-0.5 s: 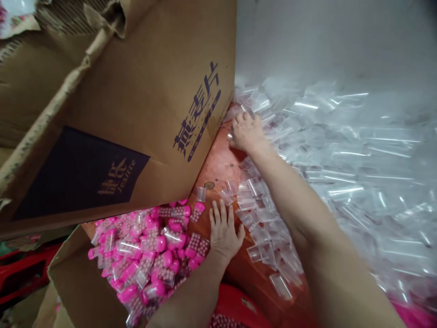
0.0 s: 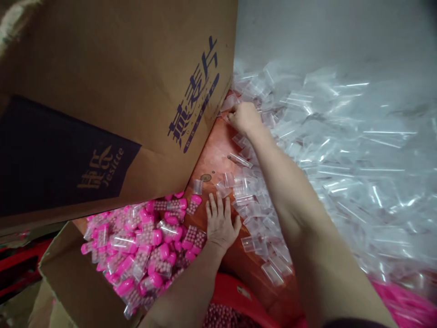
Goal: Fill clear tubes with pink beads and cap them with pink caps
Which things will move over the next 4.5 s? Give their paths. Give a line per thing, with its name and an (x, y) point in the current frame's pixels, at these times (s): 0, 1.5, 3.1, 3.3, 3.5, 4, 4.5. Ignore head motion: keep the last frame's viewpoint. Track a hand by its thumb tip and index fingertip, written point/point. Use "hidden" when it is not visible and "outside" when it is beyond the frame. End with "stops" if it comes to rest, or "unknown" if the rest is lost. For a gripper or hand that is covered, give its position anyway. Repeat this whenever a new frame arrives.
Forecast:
pile of empty clear tubes: (300, 164) (308, 168) (330, 185) (325, 179) (311, 176) (305, 178) (304, 183)
right hand: (234, 117)/(233, 117) (234, 132)/(231, 137) (230, 182)/(229, 179) (242, 124)/(243, 118) (235, 94)/(237, 66) (249, 111)/(248, 109) (262, 120)/(263, 117)

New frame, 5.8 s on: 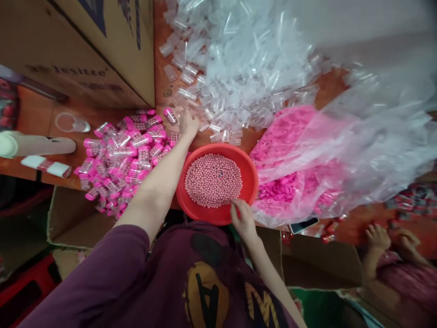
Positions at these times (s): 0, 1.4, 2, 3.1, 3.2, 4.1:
clear plastic tube: hidden (213, 185) (210, 173) hidden hidden (229, 209)
left hand: (192, 118)/(189, 109) (212, 187)/(210, 178) unknown
right hand: (232, 204)/(225, 201) (218, 192)/(216, 188) (216, 183)/(215, 174) (219, 203)/(220, 200) (219, 203)/(219, 200) (230, 221)/(230, 203)

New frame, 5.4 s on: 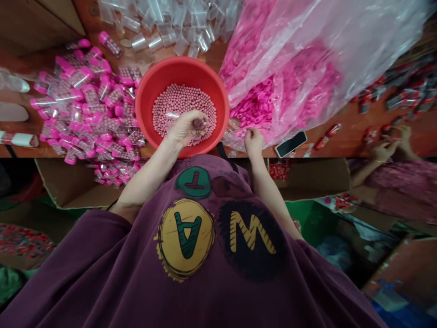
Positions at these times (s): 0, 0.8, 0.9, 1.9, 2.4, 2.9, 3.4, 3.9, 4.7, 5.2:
clear plastic tube: (198, 124) (210, 111) (211, 112) (218, 128) (214, 130) (214, 127) (210, 124) (211, 132) (205, 136) (184, 139)
pink cap: hidden (244, 93) (235, 94) (225, 118) (221, 121) (221, 118) (218, 116) (216, 123) (206, 124) (183, 132)
left hand: (201, 119)/(205, 121) (206, 99)/(218, 97) (211, 102)/(219, 100) (228, 115)/(228, 121) (226, 116)/(224, 124) (227, 118)/(226, 120) (227, 116)/(224, 118) (221, 123)/(219, 126) (208, 125)/(209, 131) (184, 132)/(184, 137)
right hand: (248, 132)/(243, 130) (243, 98)/(240, 89) (233, 100)/(231, 86) (229, 126)/(221, 118) (226, 129)/(217, 120) (226, 125)/(221, 117) (228, 130)/(216, 119) (212, 134)/(213, 118) (199, 142)/(203, 123) (181, 149)/(179, 135)

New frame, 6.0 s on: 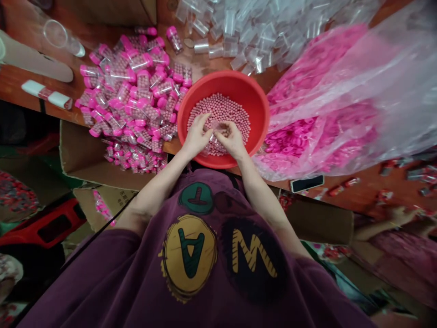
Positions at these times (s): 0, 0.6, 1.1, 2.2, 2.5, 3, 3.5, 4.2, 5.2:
clear plastic tube: (214, 128) (224, 135) hidden (242, 129) (233, 135) (226, 140) (231, 142) (240, 144) (241, 144)
pink cap: hidden hidden hidden hidden hidden hidden hidden (275, 137) (255, 135)
left hand: (210, 131)/(212, 116) (216, 139)/(220, 139) (209, 104)/(214, 104) (237, 133)/(248, 131) (235, 115)/(245, 131) (228, 116)/(234, 134) (235, 121)/(235, 136) (240, 124)/(242, 138) (242, 131)/(251, 135)
right hand: (212, 131)/(217, 123) (222, 140)/(224, 126) (253, 136)/(265, 123) (249, 137)/(256, 117) (235, 139)/(235, 129) (232, 134)/(236, 126) (277, 152)/(273, 150) (274, 132)/(271, 134) (256, 138)/(254, 131)

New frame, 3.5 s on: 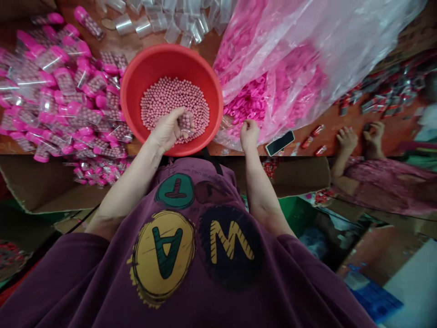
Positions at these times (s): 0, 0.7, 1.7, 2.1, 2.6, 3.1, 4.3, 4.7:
clear plastic tube: (186, 121) (193, 121) (194, 119) (195, 115) (194, 116) (192, 120) (187, 128) (186, 116)
pink cap: hidden (237, 107) (200, 105) (197, 98) (195, 102) (197, 108) (188, 120) (186, 108)
left hand: (182, 98)/(192, 115) (187, 100)/(197, 115) (191, 106)/(201, 107) (192, 102)/(200, 107) (194, 103)/(199, 107) (194, 102)/(200, 110) (187, 116)/(188, 121) unknown
right hand: (243, 121)/(239, 120) (234, 101)/(232, 104) (200, 108)/(199, 101) (201, 96)/(200, 97) (198, 100)/(196, 102) (205, 119)/(200, 101) (185, 133)/(185, 115) (180, 120)/(181, 107)

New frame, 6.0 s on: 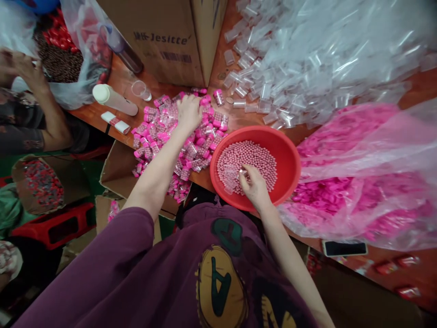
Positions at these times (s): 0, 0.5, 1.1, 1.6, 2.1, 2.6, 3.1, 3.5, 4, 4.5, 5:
bead-filled tube with pink cap: hidden (251, 157) (261, 172) (263, 186) (266, 193) (252, 171) (215, 127) hidden hidden hidden hidden
left hand: (205, 107)/(206, 108) (253, 153)/(252, 158) (259, 178)/(264, 175) (267, 185)/(271, 185) (268, 190)/(274, 192) (253, 169)/(256, 169) (218, 132)/(221, 127) unknown
right hand: (239, 172)/(238, 163) (234, 168)/(252, 144) (245, 183)/(260, 160) (254, 193)/(266, 175) (261, 197)/(267, 186) (247, 202)/(269, 179) (244, 188)/(242, 184) (241, 178)/(242, 172) (249, 177)/(251, 176) (263, 184)/(267, 176) (269, 188)/(273, 182)

